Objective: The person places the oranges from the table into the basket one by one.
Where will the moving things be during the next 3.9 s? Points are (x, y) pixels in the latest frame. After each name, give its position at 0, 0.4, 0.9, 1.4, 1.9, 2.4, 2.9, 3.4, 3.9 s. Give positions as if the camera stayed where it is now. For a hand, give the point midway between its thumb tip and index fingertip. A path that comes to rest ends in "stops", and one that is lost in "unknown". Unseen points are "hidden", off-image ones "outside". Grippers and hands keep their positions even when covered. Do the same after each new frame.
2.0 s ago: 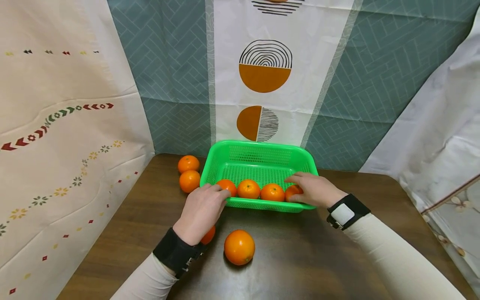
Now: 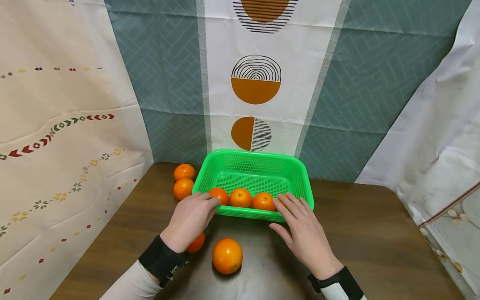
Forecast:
left hand: (214, 211) (213, 211) (215, 211) (215, 210) (215, 210) (214, 211) (217, 210) (229, 220) (238, 243)
right hand: (270, 215) (266, 218) (265, 219) (275, 216) (280, 217) stops

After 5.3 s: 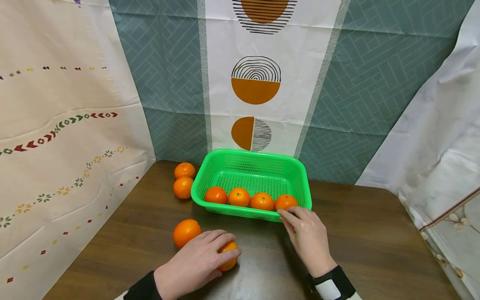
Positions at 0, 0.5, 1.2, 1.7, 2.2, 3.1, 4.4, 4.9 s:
light orange fruit: (224, 254) (225, 253) (225, 250) (228, 245) (229, 235) (225, 202) (224, 170) (225, 167)
left hand: (229, 266) (229, 264) (230, 260) (231, 255) (231, 245) (229, 210) (228, 174) (228, 170)

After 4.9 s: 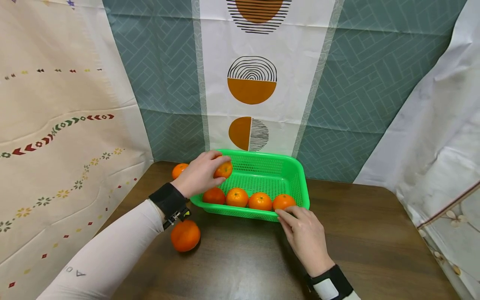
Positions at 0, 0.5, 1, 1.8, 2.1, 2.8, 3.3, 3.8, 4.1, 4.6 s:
light orange fruit: (222, 167) (223, 167) (223, 170) (223, 179) stops

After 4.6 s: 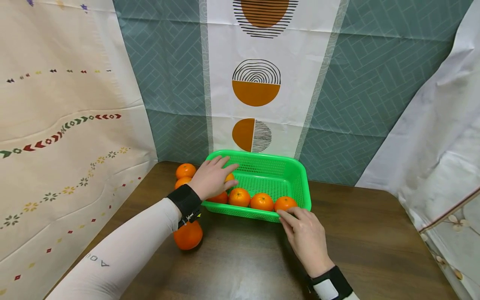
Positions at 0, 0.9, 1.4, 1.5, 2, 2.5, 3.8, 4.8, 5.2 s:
left hand: (235, 175) (232, 188) (228, 198) (227, 200) (219, 215) (213, 229) (199, 242) (193, 241) (192, 239)

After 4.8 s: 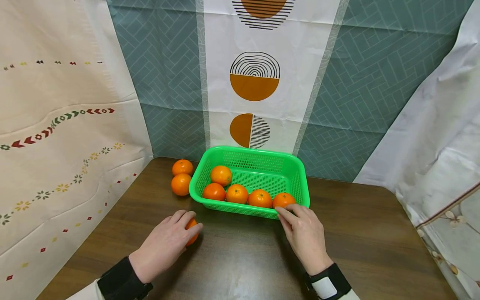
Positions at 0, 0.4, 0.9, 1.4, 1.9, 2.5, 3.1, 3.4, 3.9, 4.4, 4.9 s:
deep orange fruit: (185, 231) (185, 231) (187, 230) (190, 225) (195, 215) (201, 198) (208, 185) (215, 180) (227, 170) (235, 165) (239, 164)
left hand: (190, 240) (189, 237) (192, 238) (194, 231) (199, 221) (204, 204) (210, 188) (217, 184) (230, 174) (239, 168) (244, 166)

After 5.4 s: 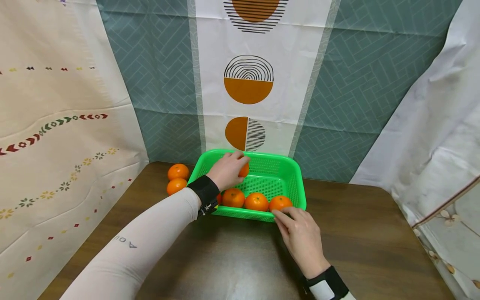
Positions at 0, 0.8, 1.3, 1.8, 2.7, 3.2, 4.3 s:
deep orange fruit: (239, 168) (239, 177) (236, 182) stops
left hand: (245, 169) (246, 179) (243, 182) (242, 181) (243, 179) (241, 176) (221, 180)

